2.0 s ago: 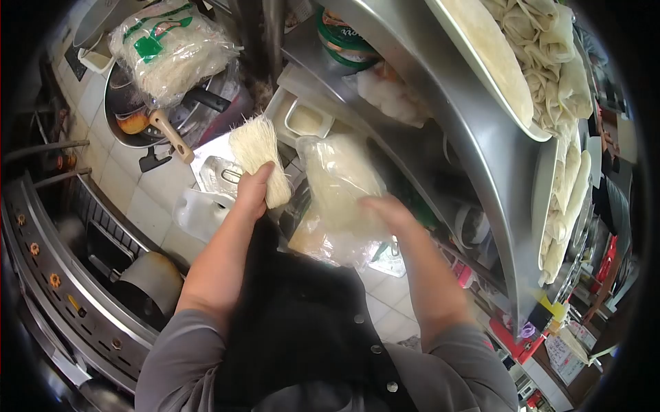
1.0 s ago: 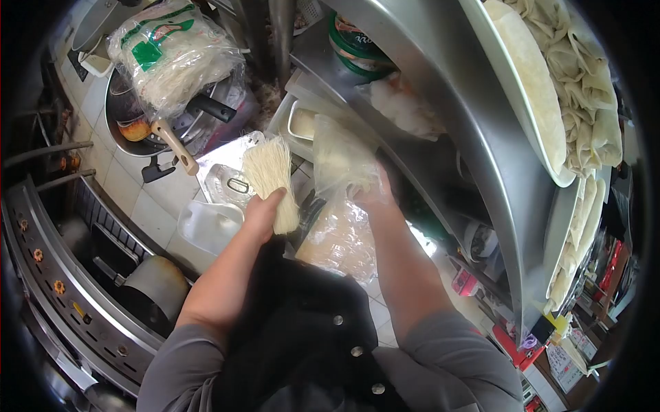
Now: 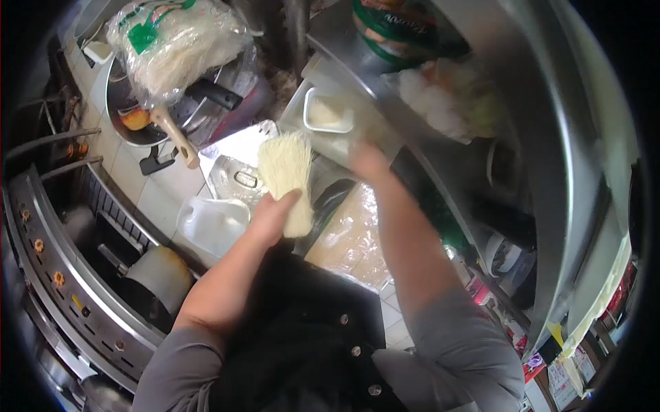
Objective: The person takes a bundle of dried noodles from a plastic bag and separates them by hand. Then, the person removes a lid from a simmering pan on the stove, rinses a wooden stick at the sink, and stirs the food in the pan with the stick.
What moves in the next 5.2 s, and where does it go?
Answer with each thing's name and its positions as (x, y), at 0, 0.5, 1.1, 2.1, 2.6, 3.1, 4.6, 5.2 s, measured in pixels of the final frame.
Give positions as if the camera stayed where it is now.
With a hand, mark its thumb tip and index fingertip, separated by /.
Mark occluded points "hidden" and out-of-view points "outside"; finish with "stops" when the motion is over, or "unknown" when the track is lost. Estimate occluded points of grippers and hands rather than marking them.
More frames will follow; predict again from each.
bundle of dried noodles: (289, 181) (293, 184) (309, 148) (286, 197) (298, 248) (389, 410) (436, 366) (471, 404)
clear plastic noodle bag: (369, 132) (369, 143) (353, 148) hidden hidden hidden hidden hidden
left hand: (297, 191)/(296, 188) (295, 196)/(297, 189) (312, 154)/(323, 151) (283, 213)/(302, 202) (278, 283)/(299, 251) outside/(385, 394) (429, 381)/(426, 357) outside/(460, 399)
right hand: (347, 154)/(356, 143) (360, 177)/(358, 174) (368, 138)/(378, 113) (363, 268)/(362, 239) (407, 368)/(406, 366) (402, 375)/(398, 373) (394, 397)/(396, 387) outside

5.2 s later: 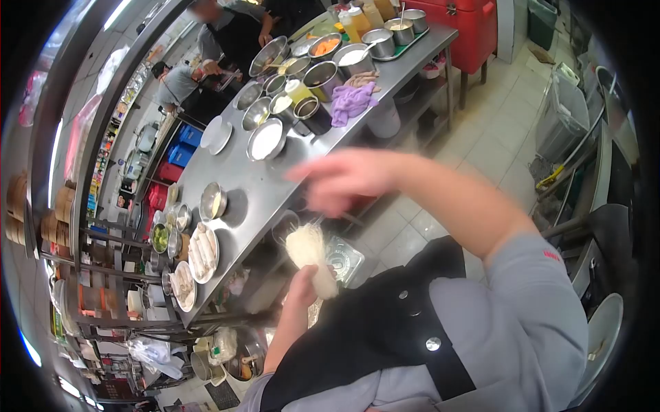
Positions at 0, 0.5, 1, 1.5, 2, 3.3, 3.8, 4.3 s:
bundle of dried noodles: (311, 260) (401, 173) (470, 110) (514, 121) (529, 113) (515, 87) (545, 86) (570, 80)
left hand: (314, 268)/(327, 263) (403, 182)/(409, 183) (469, 112)/(474, 118) (511, 117)/(513, 122) (525, 110)/(535, 126) (509, 85)/(523, 96) (541, 82)/(550, 93) (567, 80)/(572, 89)
right hand: (321, 197)/(294, 180) (482, 210)/(479, 210) (492, 134)/(492, 134) (515, 130)/(516, 130) (544, 132)/(541, 128) (510, 95)/(520, 105) (546, 92)/(549, 101) (573, 84)/(574, 91)

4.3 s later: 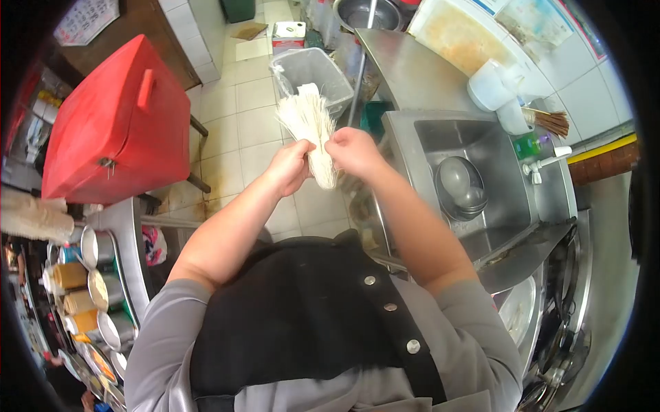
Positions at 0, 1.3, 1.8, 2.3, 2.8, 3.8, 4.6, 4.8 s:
bundle of dried noodles: (315, 136) (336, 22) (338, 4) outside outside outside outside outside
left hand: (312, 145)/(324, 143) (338, 25)/(349, 31) (338, 11)/(347, 12) (328, 1)/(345, 4) (330, 1)/(347, 4) outside/(349, 3) (341, 4)/(353, 10) (340, 3)/(351, 10)
right hand: (327, 146)/(330, 148) (346, 27)/(354, 25) (345, 10)/(356, 10) outside/(358, 1) (347, 4)/outside (343, 7)/(347, 9) stops

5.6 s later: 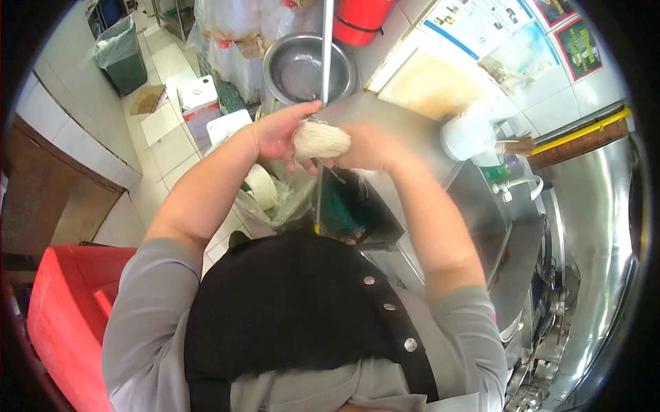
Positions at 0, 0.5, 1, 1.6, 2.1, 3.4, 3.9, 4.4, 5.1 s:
bundle of dried noodles: (320, 141) (332, 152) (339, 160) (337, 166) (342, 168) (338, 168) (320, 160) (310, 148) (305, 144)
left hand: (319, 105)/(337, 144) (328, 126)/(340, 132) (330, 137)/(347, 142) (327, 137)/(347, 143) (341, 149)/(356, 152) (348, 159)/(355, 159) (333, 146)/(337, 157) (319, 135)/(325, 141) (311, 126)/(321, 134)
right hand: (338, 170)/(332, 143) (333, 143)/(341, 137) (349, 141)/(358, 130) (352, 146)/(357, 138) (357, 146)/(360, 129) (354, 147)/(359, 132) (349, 143)/(350, 127) (333, 127)/(336, 114) (323, 119)/(327, 108)

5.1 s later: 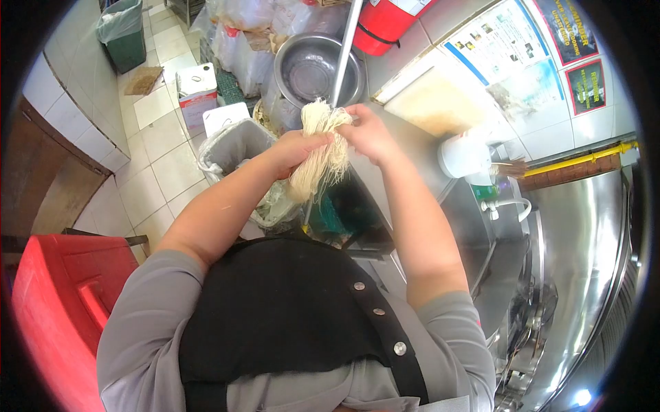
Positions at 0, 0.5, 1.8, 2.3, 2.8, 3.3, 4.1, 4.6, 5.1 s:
bundle of dried noodles: (318, 150) (317, 149) (300, 151) (268, 143) (285, 169) (307, 177) (310, 175) (315, 186) (313, 185)
small clump of dried noodles: hidden hidden (367, 147) (376, 183) hidden hidden hidden hidden hidden
left hand: (326, 133)/(334, 142) (328, 130)/(334, 138) (318, 150)/(315, 156) (286, 130)/(287, 136) (303, 168)/(301, 168) (317, 150)/(328, 169) (322, 160)/(329, 163) (332, 174)/(339, 185) (332, 160)/(340, 173)
right hand: (341, 128)/(344, 117) (341, 125)/(341, 112) (360, 131)/(352, 121) (380, 166)/(369, 158) (348, 194)/(340, 195) (347, 161)/(341, 157) (357, 168)/(352, 162) (351, 156)/(344, 155) (356, 158)/(350, 159)

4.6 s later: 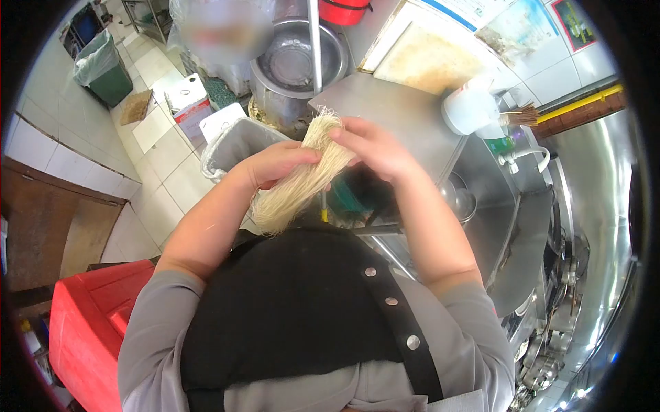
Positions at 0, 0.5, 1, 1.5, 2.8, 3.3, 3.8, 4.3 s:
bundle of dried noodles: (304, 173) (305, 172) (305, 176) (301, 158) (294, 149) (300, 149) (300, 149) (282, 137)
left hand: (320, 157)/(331, 166) (318, 142)/(331, 153) (324, 160)/(333, 165) (312, 146)/(323, 146) (310, 136)/(319, 141) (318, 140)/(326, 139) (316, 142)/(322, 142) (289, 112)/(301, 119)
right hand: (333, 135)/(329, 134) (341, 135)/(338, 137) (334, 138)/(331, 134) (346, 139)/(343, 138) (340, 117)/(344, 123) (326, 125)/(332, 133) (335, 134)/(338, 142) (357, 142)/(364, 136)

